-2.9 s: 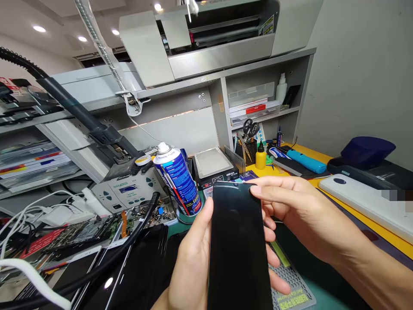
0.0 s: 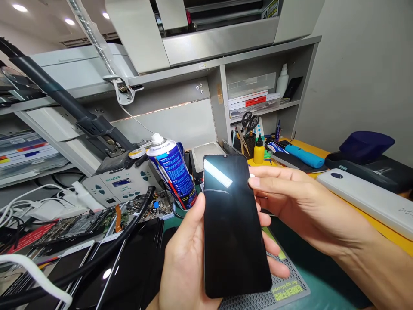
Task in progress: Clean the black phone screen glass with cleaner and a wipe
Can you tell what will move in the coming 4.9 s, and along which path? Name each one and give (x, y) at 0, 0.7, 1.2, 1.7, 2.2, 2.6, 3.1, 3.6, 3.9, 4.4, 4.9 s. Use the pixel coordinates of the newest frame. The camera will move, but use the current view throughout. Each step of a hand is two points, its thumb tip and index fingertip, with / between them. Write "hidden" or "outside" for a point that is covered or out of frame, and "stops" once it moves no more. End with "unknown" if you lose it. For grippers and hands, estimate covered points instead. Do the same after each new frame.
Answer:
black phone screen panel: (234, 222) (231, 216) (231, 215) (231, 215) (234, 218) (248, 217) (280, 214) (279, 212) (270, 217) (238, 234) (238, 229)
small white wipe: (252, 177) (248, 177) (246, 178) (243, 179) (230, 182) (219, 185) (230, 179) (231, 178) (227, 178) (234, 176) (255, 181)
left hand: (203, 196)/(271, 220) (205, 192)/(261, 209) (205, 192)/(259, 204) (205, 193)/(259, 205) (220, 198)/(247, 197) (255, 223)/(238, 201) (251, 229)/(242, 201) (250, 229)/(246, 206) (258, 232)/(243, 204) (257, 239)/(247, 203) (243, 220)/(251, 236)
right hand: (249, 181)/(261, 193) (244, 182)/(250, 185) (244, 183)/(250, 190) (242, 182)/(247, 188) (239, 179)/(233, 185) (250, 184)/(228, 177) (290, 159)/(233, 168) (291, 155)/(230, 167) (287, 168)/(232, 168) (244, 184)/(229, 169) (245, 193)/(248, 180)

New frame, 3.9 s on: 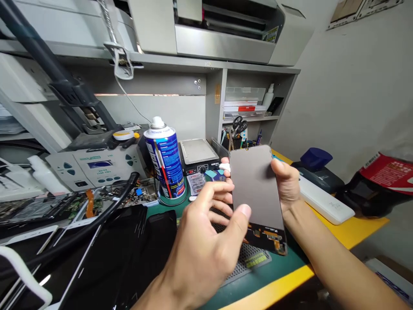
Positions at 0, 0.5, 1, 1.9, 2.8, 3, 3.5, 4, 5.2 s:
black phone screen panel: (257, 196) (232, 208) (231, 206) (236, 215) (236, 219) (236, 220) (235, 220) (236, 215) (230, 215)
small white wipe: (225, 166) (232, 164) (248, 170) hidden hidden hidden hidden hidden hidden
left hand: (248, 206)/(235, 188) (250, 207)/(239, 187) (237, 198)/(239, 212) (244, 204)/(237, 229) (243, 211)/(240, 228) (239, 211)/(237, 224) (245, 207)/(240, 229) (234, 205)/(238, 214) (232, 201)/(240, 207)
right hand: (274, 160)/(228, 159) (242, 170)/(226, 159) (240, 177)/(241, 169) (247, 177)/(255, 190) (251, 172)/(262, 191) (253, 173)/(267, 192) (247, 172)/(261, 194) (255, 177)/(253, 177) (243, 185)/(233, 177)

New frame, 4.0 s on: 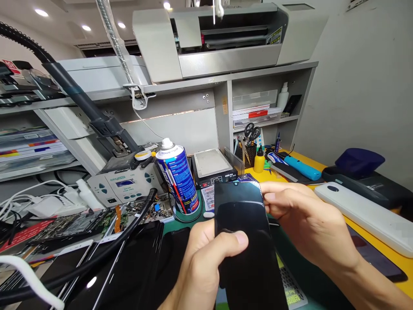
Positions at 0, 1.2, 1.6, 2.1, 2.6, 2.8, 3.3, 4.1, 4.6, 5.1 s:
black phone screen panel: (247, 245) (242, 244) (242, 243) (236, 250) (232, 261) (231, 263) (230, 263) (230, 260) (230, 258) (229, 262)
left hand: (245, 231)/(251, 242) (242, 226)/(254, 233) (237, 232)/(239, 236) (209, 203)/(211, 224) (207, 206)/(199, 226) (205, 205)/(196, 226) (202, 205)/(198, 227) (209, 196)/(202, 224) (219, 201)/(215, 210) (197, 194)/(187, 233)
right hand: (269, 196)/(264, 198) (255, 206)/(243, 197) (250, 203)/(245, 206) (247, 213)/(246, 217) (241, 218)/(248, 228) (241, 221)/(255, 237) (239, 220)/(251, 237) (243, 220)/(240, 223) (242, 220)/(234, 218) (241, 217)/(232, 217)

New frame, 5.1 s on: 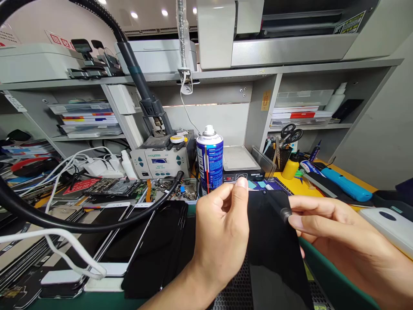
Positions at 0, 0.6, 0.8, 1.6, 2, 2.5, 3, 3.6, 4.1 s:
black phone screen panel: (276, 254) (273, 254) (274, 252) (275, 251) (276, 251) (273, 234) (259, 230) (253, 223) (249, 216)
left hand: (245, 182)/(231, 216) (237, 180)/(252, 206) (240, 182)/(252, 203) (246, 185)/(249, 205) (245, 185)/(249, 204) (260, 211)/(250, 231) (243, 210)/(239, 229) (236, 206)/(234, 221) (233, 203)/(232, 212)
right hand: (287, 215)/(273, 213) (284, 214)/(291, 229) (285, 216)/(294, 236) (289, 218)/(286, 231) (291, 217)/(284, 225) (291, 204)/(297, 213) (281, 201)/(281, 220) (274, 202)/(268, 200) (278, 216)/(269, 224)

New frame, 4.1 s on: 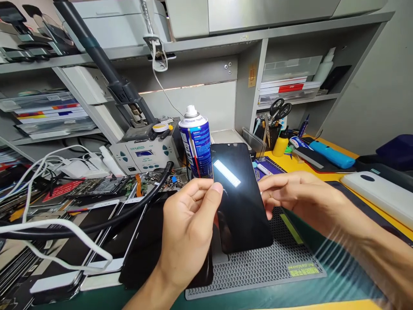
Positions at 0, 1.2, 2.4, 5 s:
black phone screen panel: (239, 196) (230, 201) (231, 211) (221, 196)
left hand: (221, 186)/(222, 194) (220, 178)/(239, 184) (219, 180)/(250, 192) (214, 161)/(241, 156)
right hand: (268, 192)/(260, 201) (259, 178)/(257, 191) (229, 202)/(230, 206) (217, 212)/(215, 217)

